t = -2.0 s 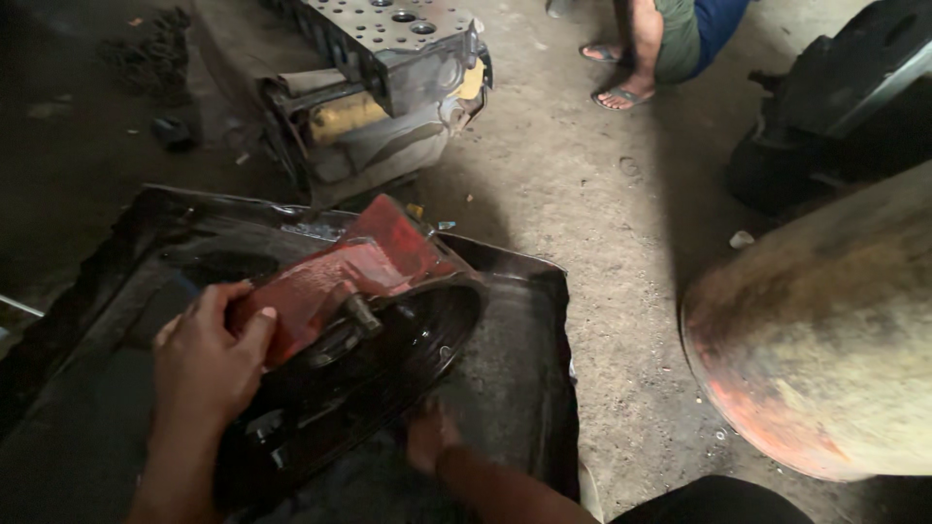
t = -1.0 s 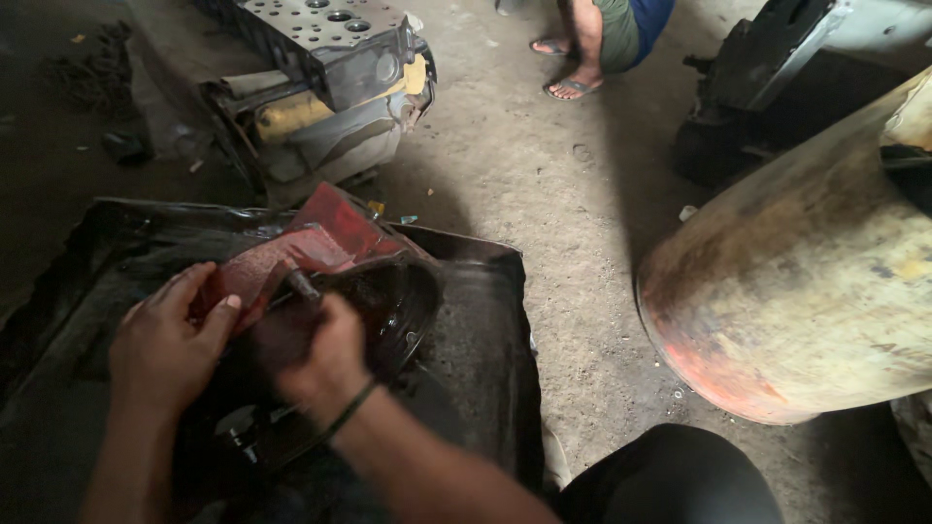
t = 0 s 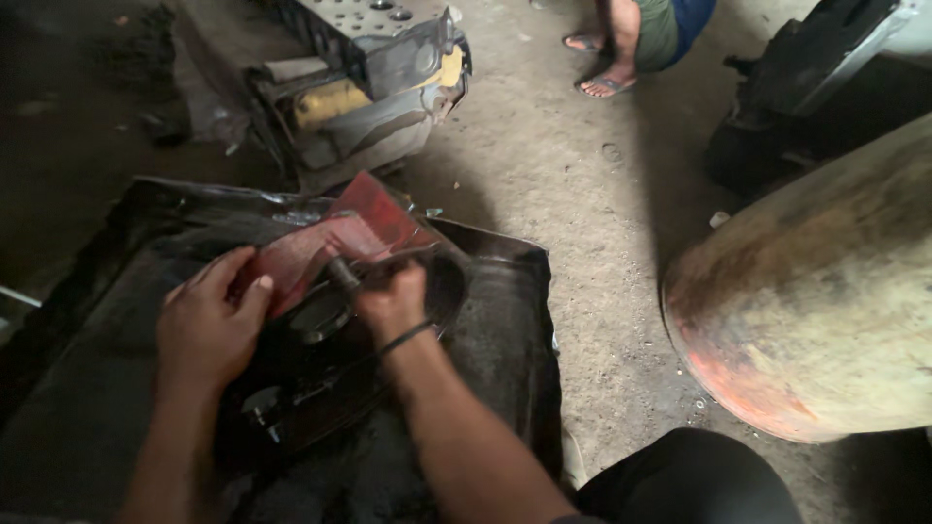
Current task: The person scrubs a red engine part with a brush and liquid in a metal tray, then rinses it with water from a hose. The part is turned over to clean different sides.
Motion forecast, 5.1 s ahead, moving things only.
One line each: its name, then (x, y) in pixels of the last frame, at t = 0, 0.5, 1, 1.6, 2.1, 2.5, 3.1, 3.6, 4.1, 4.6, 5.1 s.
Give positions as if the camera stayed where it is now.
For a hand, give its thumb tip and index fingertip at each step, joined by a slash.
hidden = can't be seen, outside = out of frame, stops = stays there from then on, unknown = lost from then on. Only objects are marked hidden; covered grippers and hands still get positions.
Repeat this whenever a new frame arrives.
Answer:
red engine housing: (335, 301) (351, 269) (329, 274) (316, 306) (331, 315) (329, 312) (325, 314) (326, 318) (339, 303) (338, 293) (339, 288)
dark wet rag: (376, 277) hidden hidden hidden hidden hidden hidden hidden (421, 330) (437, 289) (404, 337)
left hand: (264, 278)/(246, 249) (277, 255)/(251, 227) (270, 252)/(248, 225) (277, 266)/(256, 237) (296, 279)/(275, 250) (289, 283)/(269, 252) (293, 274)/(274, 246) (282, 282)/(263, 254) (289, 280)/(270, 252) (292, 274)/(272, 247) (288, 269)/(269, 243)
right hand: (396, 240)/(370, 229) (309, 240)/(277, 243) (328, 227)/(307, 228) (198, 339)/(161, 358) (433, 242)/(408, 238) (281, 304)/(236, 306) (365, 262)/(348, 257) (378, 272)/(376, 276) (420, 297)/(423, 303) (428, 300)/(429, 277) (384, 370)/(382, 369)

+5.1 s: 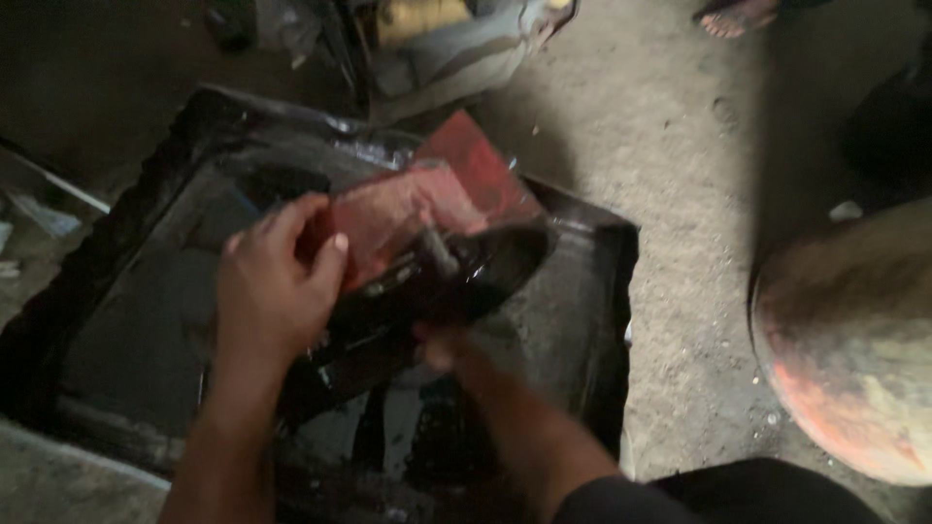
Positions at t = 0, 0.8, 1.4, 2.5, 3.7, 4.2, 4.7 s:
red engine housing: (393, 268) (387, 271) (387, 268) (371, 274) stops
dark wet rag: (441, 309) (442, 394) (441, 401) (427, 403) (418, 403) (451, 372) (409, 378)
left hand: (339, 239)/(320, 204) (326, 231)/(307, 193) (324, 225)/(308, 188) (305, 225)/(287, 189) (300, 233)/(285, 197) stops
right hand: (418, 342)/(415, 338) (428, 401)/(431, 396) (439, 408)/(444, 403) (436, 421)/(443, 414) (428, 433)/(440, 430) (438, 407)/(447, 405) (411, 390)/(407, 387)

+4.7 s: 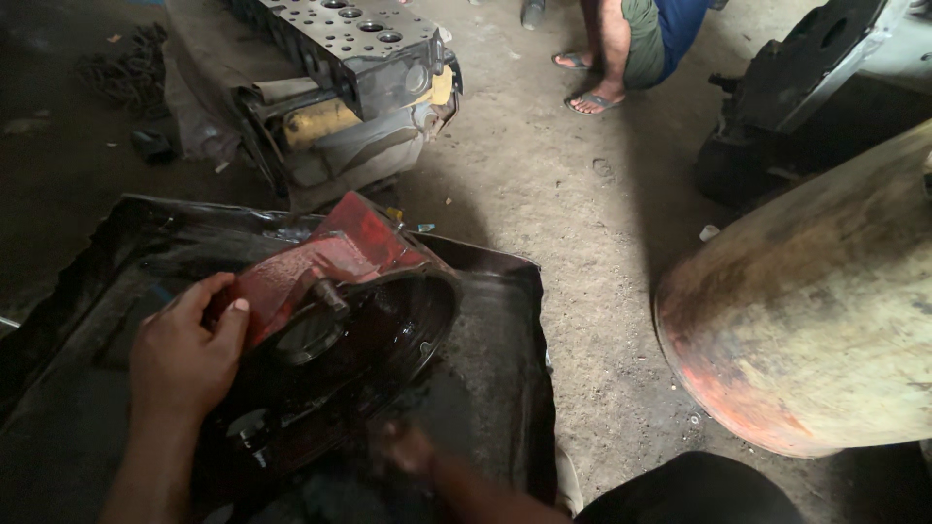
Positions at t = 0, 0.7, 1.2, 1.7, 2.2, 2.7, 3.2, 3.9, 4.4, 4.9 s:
red engine housing: (315, 332) (318, 328) (306, 332) (311, 342) (307, 343) (312, 334) (305, 339) (311, 343) (310, 345) (310, 352)
dark wet rag: (376, 441) (264, 385) (317, 327) hidden hidden hidden hidden (399, 495) (417, 469) (405, 474)
left hand: (241, 302)/(224, 277) (254, 296)/(240, 273) (255, 295)/(240, 275) (260, 301)/(247, 278) (260, 298)/(246, 276) (263, 295)/(248, 271) (262, 295)/(247, 271) (261, 297)/(251, 279) (264, 300)/(254, 283) (268, 302)/(255, 283)
right hand: (378, 452)/(375, 451) (272, 343)/(242, 340) (317, 280)/(291, 274) (203, 360)/(188, 375) (395, 251)/(365, 240) (189, 370)/(150, 380) (359, 472)/(356, 461) (408, 504)/(404, 489) (422, 489)/(423, 476) (417, 488)/(421, 476)

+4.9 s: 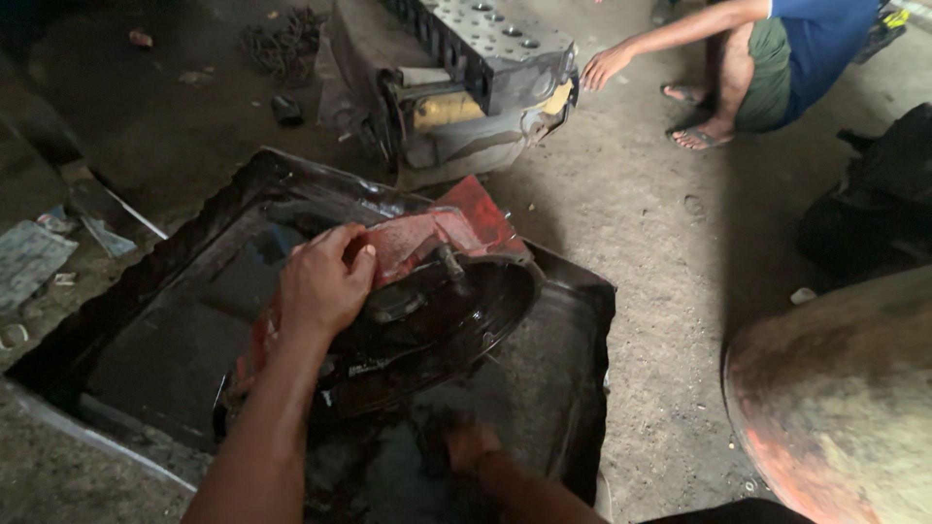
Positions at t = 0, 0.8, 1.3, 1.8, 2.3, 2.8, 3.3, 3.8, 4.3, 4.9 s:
red engine housing: (396, 301) (398, 291) (399, 290) (399, 284) (407, 285) (406, 285) (392, 287) (401, 291) stops
dark wet rag: (437, 440) (456, 446) (449, 452) (448, 437) (454, 434) (447, 455) (438, 453) (440, 306) (481, 279) (519, 300)
left hand: (370, 248)/(360, 229) (367, 241)/(358, 220) (368, 239)/(358, 219) (359, 233)/(349, 215) (352, 236)/(342, 216) (351, 241)/(343, 220) (349, 235)/(341, 215) (379, 248)/(364, 218) (371, 249)/(358, 224) (366, 246)/(355, 220)
right hand: (446, 455)/(452, 445) (442, 469)/(453, 461) (440, 462)/(456, 457) (431, 430)/(449, 435) (435, 400)/(448, 421) (450, 467)/(454, 447) (455, 472)/(451, 460) (461, 307)/(460, 287) (491, 269)/(500, 266) (532, 284)/(538, 287)

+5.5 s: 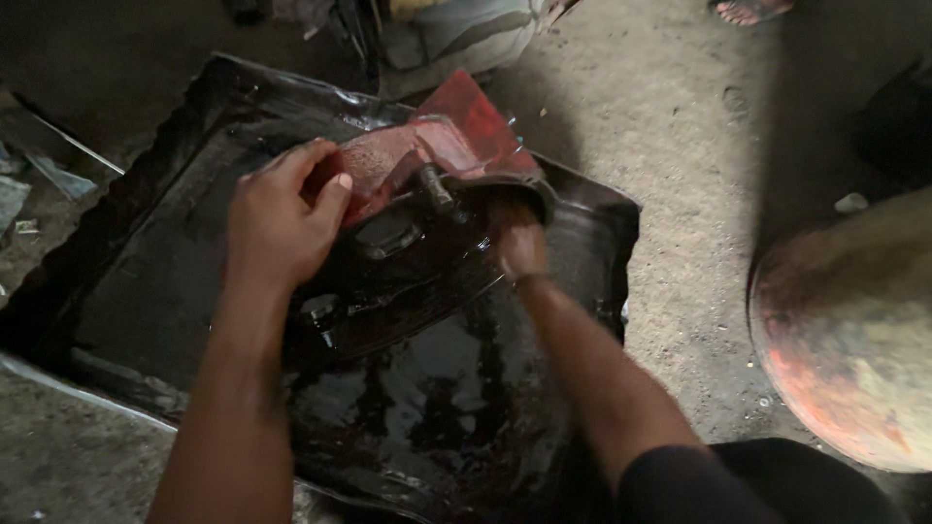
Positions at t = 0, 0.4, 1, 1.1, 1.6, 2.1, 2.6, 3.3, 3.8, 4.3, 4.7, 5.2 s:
red engine housing: (390, 226) (403, 202) (410, 201) (408, 202) (403, 216) (384, 236) (390, 225) (398, 225) (383, 221) (386, 215) (383, 210) (379, 221)
dark wet rag: (498, 213) (486, 227) (463, 279) (460, 287) (442, 326) (454, 398) (463, 382) (466, 343) (403, 339) (351, 347) (301, 355) (452, 205)
left hand: (345, 179)/(329, 142) (354, 170)/(333, 135) (370, 170)/(347, 136) (367, 168)/(346, 134) (362, 152)/(353, 127) (362, 135)/(355, 115) (348, 146)/(342, 124) (346, 171)/(333, 145) (345, 159)/(331, 135) (347, 170)/(331, 144) (332, 157)/(323, 134) (334, 154)/(326, 135)
right hand: (495, 231)/(495, 210) (479, 270)/(482, 244) (415, 326)/(410, 319) (440, 309)/(438, 307) (443, 338)/(441, 332) (461, 385)/(462, 369) (458, 362)/(459, 356) (461, 373)/(456, 352) (407, 333)/(402, 318) (318, 239)/(282, 232) (293, 281)/(269, 291) (464, 134)/(448, 131)

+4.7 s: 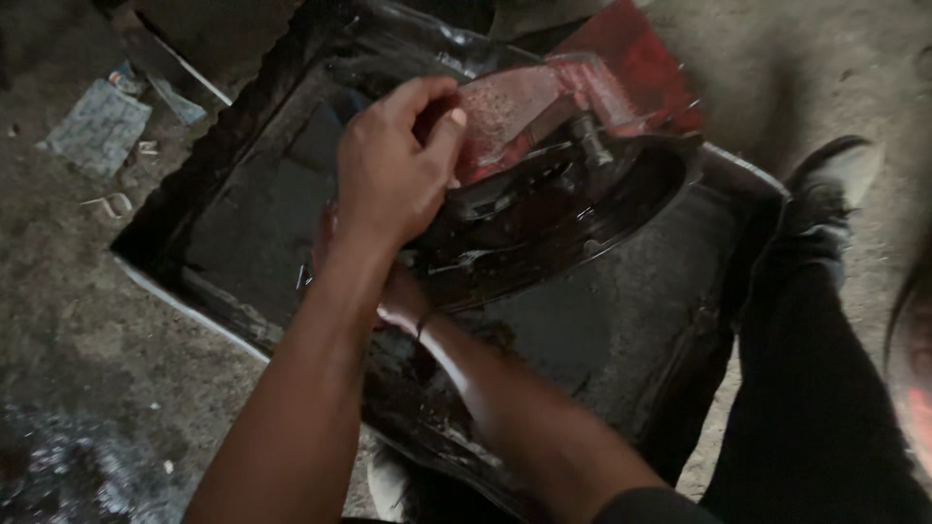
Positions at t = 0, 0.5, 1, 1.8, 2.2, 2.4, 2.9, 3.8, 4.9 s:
red engine housing: (502, 178) (497, 190) (499, 191) (497, 200) (494, 190) (501, 186) (504, 185) (503, 185) (519, 175)
dark wet rag: (384, 313) (560, 178) hidden hidden hidden hidden (481, 202) (527, 325) (608, 201)
right hand: (384, 239)/(361, 246) (589, 97)/(570, 92) (463, 203)/(466, 205) (409, 196)/(398, 203) (497, 196)/(501, 196) (434, 206)/(437, 200) (508, 134)/(473, 126) (509, 354)/(501, 327) (582, 222)/(585, 205)

